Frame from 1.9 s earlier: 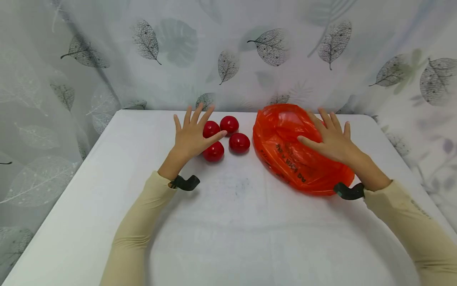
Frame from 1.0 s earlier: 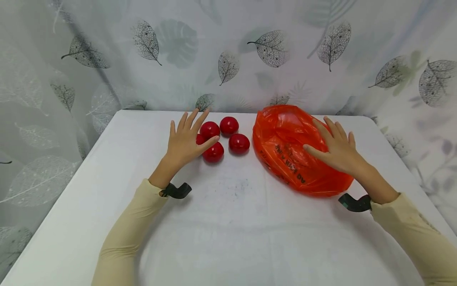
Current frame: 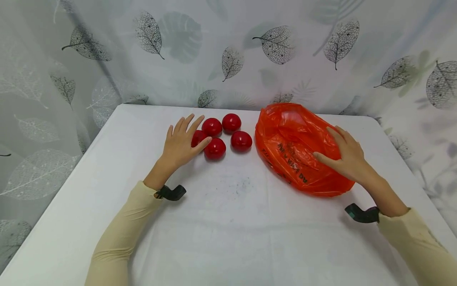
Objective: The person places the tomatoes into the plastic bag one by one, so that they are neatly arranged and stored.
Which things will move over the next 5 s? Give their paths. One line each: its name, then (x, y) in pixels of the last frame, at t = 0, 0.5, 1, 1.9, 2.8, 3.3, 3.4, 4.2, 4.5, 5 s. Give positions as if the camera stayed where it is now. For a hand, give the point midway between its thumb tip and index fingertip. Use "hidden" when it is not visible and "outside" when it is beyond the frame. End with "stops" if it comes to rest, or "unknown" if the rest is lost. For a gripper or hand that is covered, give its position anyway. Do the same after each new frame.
red tomato: (198, 139) (198, 139) (198, 139) (198, 140) (197, 130) (204, 129) (206, 129) (229, 128) (234, 129) (250, 129)
left hand: (208, 128) (204, 133) (204, 136) (204, 139) (203, 130) (209, 129) (211, 127) (232, 128) (237, 129) (253, 132)
right hand: (324, 141) (336, 144) (343, 149) (347, 151) (348, 152) (347, 152) (347, 152) (346, 152) stops

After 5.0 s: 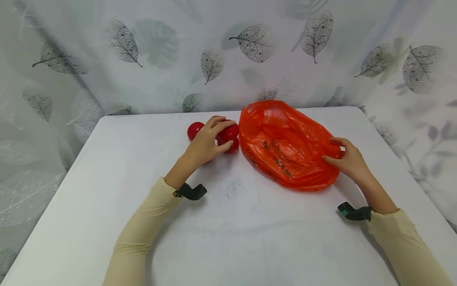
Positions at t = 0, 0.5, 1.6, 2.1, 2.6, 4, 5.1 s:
red tomato: (228, 131) (243, 133) (267, 145) (274, 151) (279, 161) (281, 167) (279, 167)
left hand: (235, 133) (250, 135) (275, 148) (281, 154) (287, 165) (288, 167) (278, 152)

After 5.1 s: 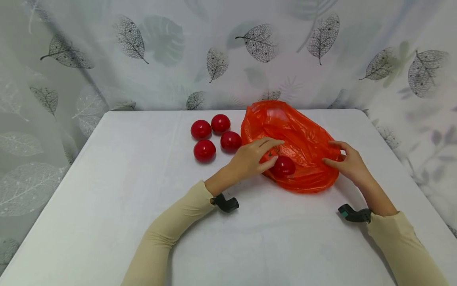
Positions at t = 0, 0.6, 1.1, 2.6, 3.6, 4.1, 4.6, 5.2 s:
red tomato: (204, 151) (204, 151) (204, 151) (204, 151) (205, 151) (207, 150) (214, 144) (229, 143)
left hand: (282, 151) (263, 149) (249, 148) (215, 144) (214, 149) (216, 148) (223, 144) (238, 143)

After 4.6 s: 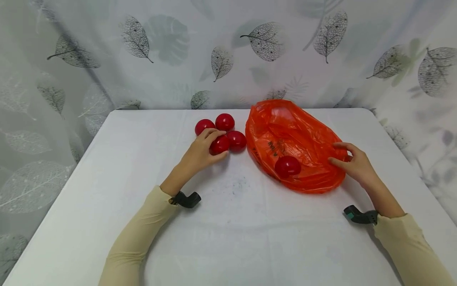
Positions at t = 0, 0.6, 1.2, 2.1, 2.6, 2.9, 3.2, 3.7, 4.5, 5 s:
red tomato: (218, 144) (233, 143) (246, 141) (268, 144) (272, 146) (271, 150) (270, 152) (269, 156) stops
left hand: (228, 143) (243, 142) (254, 141) (277, 145) (282, 149) (280, 151) (279, 154) (278, 157) stops

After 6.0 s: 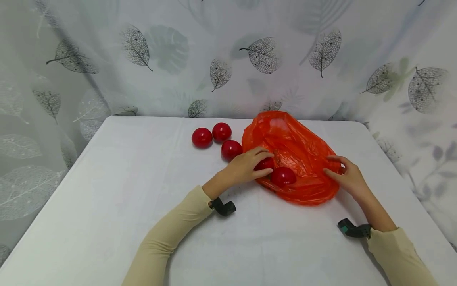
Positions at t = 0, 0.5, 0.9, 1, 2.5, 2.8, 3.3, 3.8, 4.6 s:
red tomato: (231, 151) (231, 151) (231, 151) (231, 151) (231, 151) (233, 151) (234, 147) (236, 144) (247, 141)
left hand: (274, 165) (272, 161) (267, 157) (266, 156) (241, 151) (241, 151) (242, 148) (243, 145) (254, 144)

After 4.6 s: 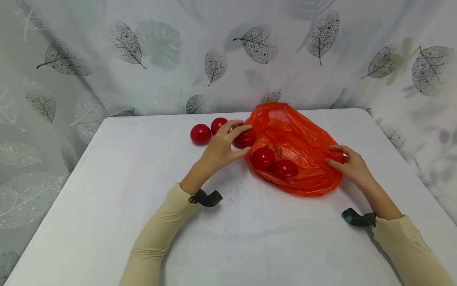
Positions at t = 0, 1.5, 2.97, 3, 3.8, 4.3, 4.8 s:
red tomato: (244, 137) (267, 140) (254, 139) (254, 139) (251, 141) stops
left hand: (252, 138) (274, 141) (262, 137) (262, 137) (258, 139) stops

